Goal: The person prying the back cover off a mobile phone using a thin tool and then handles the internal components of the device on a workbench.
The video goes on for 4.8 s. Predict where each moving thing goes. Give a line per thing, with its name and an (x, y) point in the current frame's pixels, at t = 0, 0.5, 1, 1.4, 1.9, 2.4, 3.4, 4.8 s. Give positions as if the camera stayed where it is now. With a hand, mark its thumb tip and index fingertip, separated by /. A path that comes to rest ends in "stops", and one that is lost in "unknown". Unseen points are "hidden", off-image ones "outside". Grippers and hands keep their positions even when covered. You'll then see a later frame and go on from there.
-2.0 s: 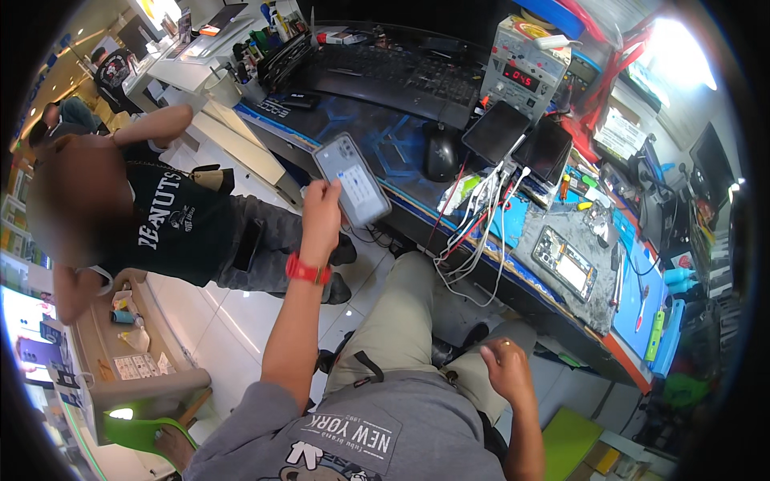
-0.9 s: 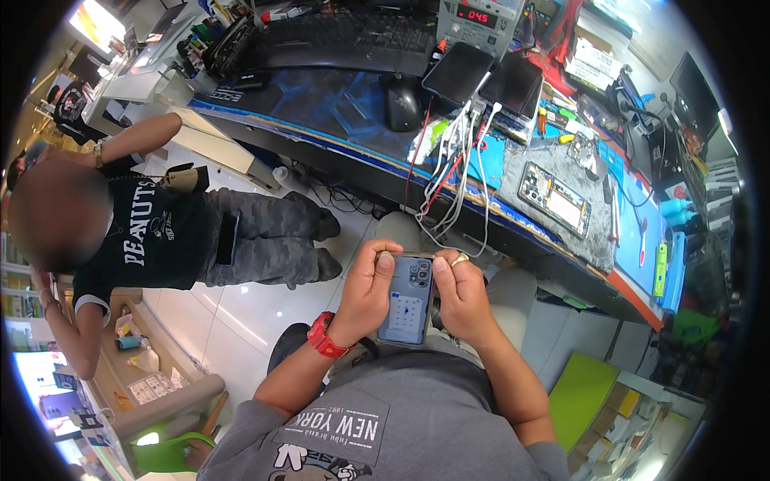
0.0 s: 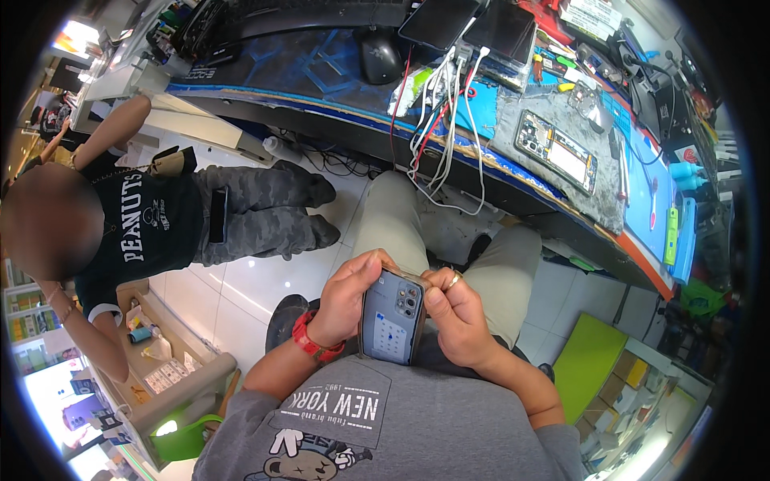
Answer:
blue-gray smartphone with sticker: (392, 317) (394, 318) (399, 317) (409, 319) (410, 307) (430, 285) (459, 276) (436, 270)
clear phone case with white pattern: (392, 317) (395, 318) (400, 317) (409, 317) (407, 304) (397, 287) (281, 64) (281, 64)
left hand: (369, 251)/(393, 277) (377, 258)/(395, 280) (385, 255)/(408, 277) (401, 254)/(412, 278) (393, 241)/(436, 256) (366, 246)/(427, 257) (278, 109)/(292, 104) (442, 279)/(439, 269)
right hand: (426, 292)/(417, 300) (438, 314)/(441, 278) (438, 315)/(432, 280) (440, 297)/(441, 280) (441, 288)/(440, 277) (478, 238)/(469, 244) (514, 258)/(505, 262) (468, 260)/(468, 258)

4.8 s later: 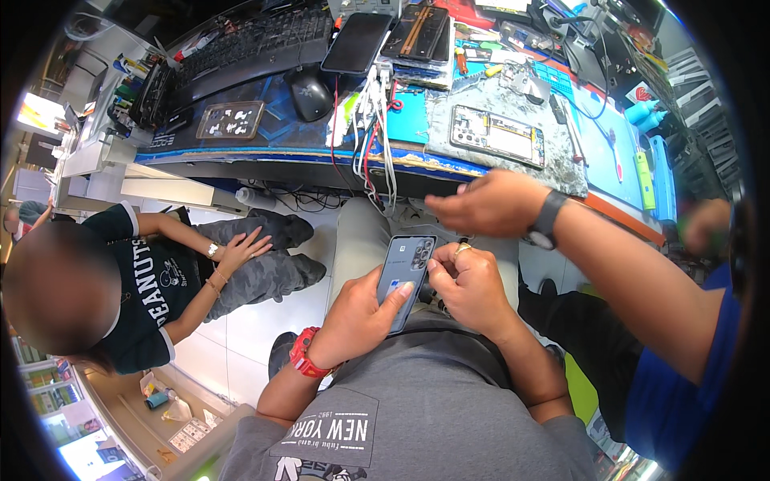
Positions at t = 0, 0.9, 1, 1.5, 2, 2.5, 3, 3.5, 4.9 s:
blue-gray smartphone with sticker: (403, 280) (405, 273) (407, 273) (408, 271) (411, 267) (419, 269) stops

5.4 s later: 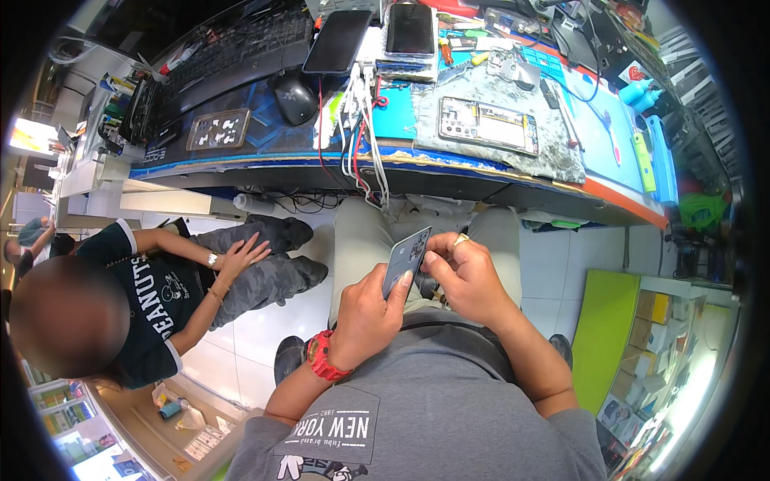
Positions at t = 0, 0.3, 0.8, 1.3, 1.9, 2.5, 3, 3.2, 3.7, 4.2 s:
blue-gray smartphone with sticker: (405, 263) (415, 262) (418, 260) (400, 247) (401, 251) (412, 255) (413, 257) (414, 256) (410, 251) (419, 250)
left hand: (408, 278)/(398, 279) (411, 284)/(405, 273) (403, 283)/(405, 261) (394, 267)/(390, 252) (405, 266)/(396, 266) (405, 277)/(406, 259) (403, 276)/(405, 257) (402, 277)/(406, 253) (408, 269)/(404, 256) (407, 271)/(408, 251)
right hand: (430, 255)/(427, 252) (430, 252)/(431, 250) (425, 248)/(432, 249) (418, 263)/(423, 259) (423, 241)/(421, 239) (422, 243)/(431, 247) (423, 247)/(433, 249) (424, 244)/(434, 247) (427, 238)/(429, 239) (431, 236)/(430, 234)

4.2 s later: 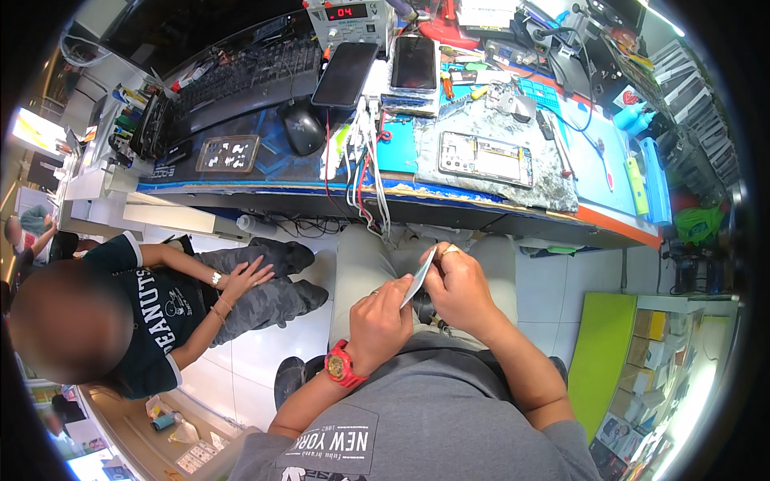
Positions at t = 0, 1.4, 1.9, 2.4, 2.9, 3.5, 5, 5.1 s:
left hand: (406, 297)/(408, 278) (412, 284)/(404, 287) (417, 289)/(407, 289) (414, 290)/(401, 292) (413, 290)/(408, 283) (407, 294)/(410, 279) (418, 283)/(406, 285) (418, 282)/(406, 285)

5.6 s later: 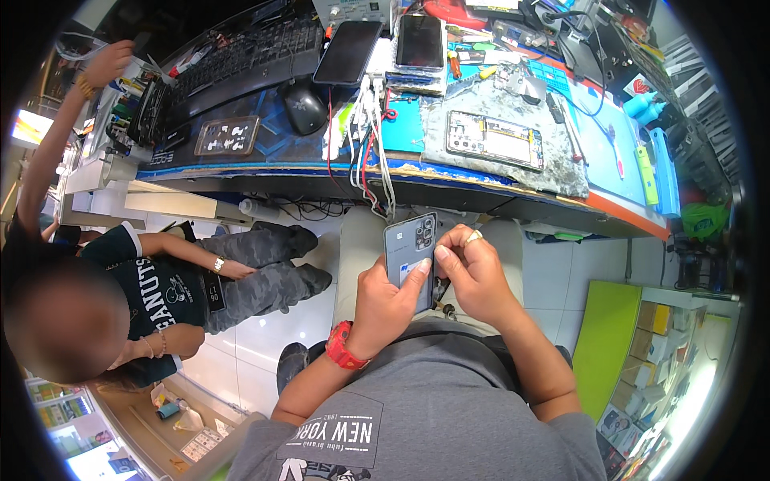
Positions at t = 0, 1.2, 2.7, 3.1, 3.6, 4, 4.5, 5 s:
blue-gray smartphone with sticker: (410, 260) (424, 253) (403, 265) (409, 259) (412, 251) (412, 258) (420, 251) (383, 259)
left hand: (425, 265)/(420, 256) (430, 264)/(422, 256) (415, 264)/(412, 254) (420, 263)/(416, 252) (420, 264)/(410, 262) (419, 261)/(416, 251) (421, 263)/(413, 255) (398, 259)/(395, 251)
right hand: (438, 253)/(441, 253) (443, 251)/(447, 254) (427, 269)/(429, 267) (431, 265)/(432, 264) (430, 267)/(433, 270) (432, 271)/(433, 264) (431, 266)/(437, 271) (445, 262)/(444, 253)

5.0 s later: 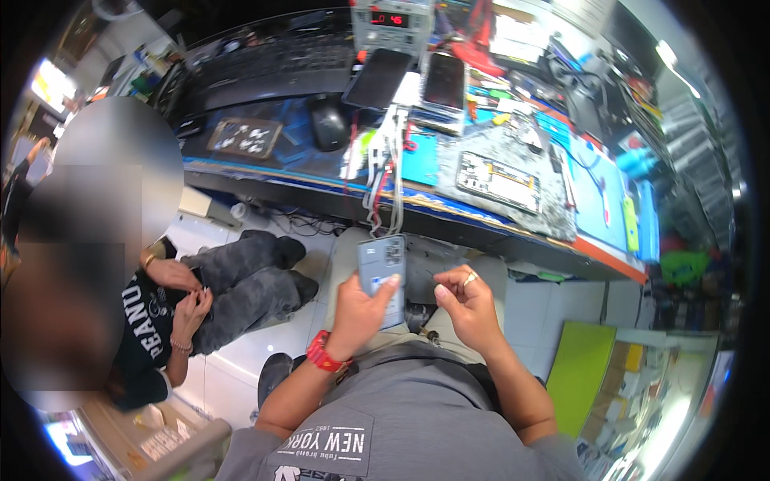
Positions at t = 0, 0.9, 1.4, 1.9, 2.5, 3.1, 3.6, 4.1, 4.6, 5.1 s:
blue-gray smartphone with sticker: (383, 280) (373, 282) (377, 281) (381, 281) (360, 281) (387, 274) (397, 274) (402, 269) (391, 274) (389, 272)
left hand: (397, 282)/(395, 275) (386, 279)/(386, 272) (388, 275)/(387, 266) (391, 277)/(390, 267) (375, 277)/(375, 270) (394, 276)/(392, 266) (411, 286)/(413, 273) (402, 283)/(389, 273) (404, 280)/(397, 263) (400, 278)/(391, 264)
right hand: (441, 289)/(440, 282) (506, 212)/(510, 207) (511, 211)/(518, 208) (508, 213)/(518, 212) (574, 229)/(579, 225) (405, 281)/(409, 274) (422, 276)/(423, 276) (415, 281)/(419, 287) (414, 296)/(412, 277) (409, 298)/(411, 292)

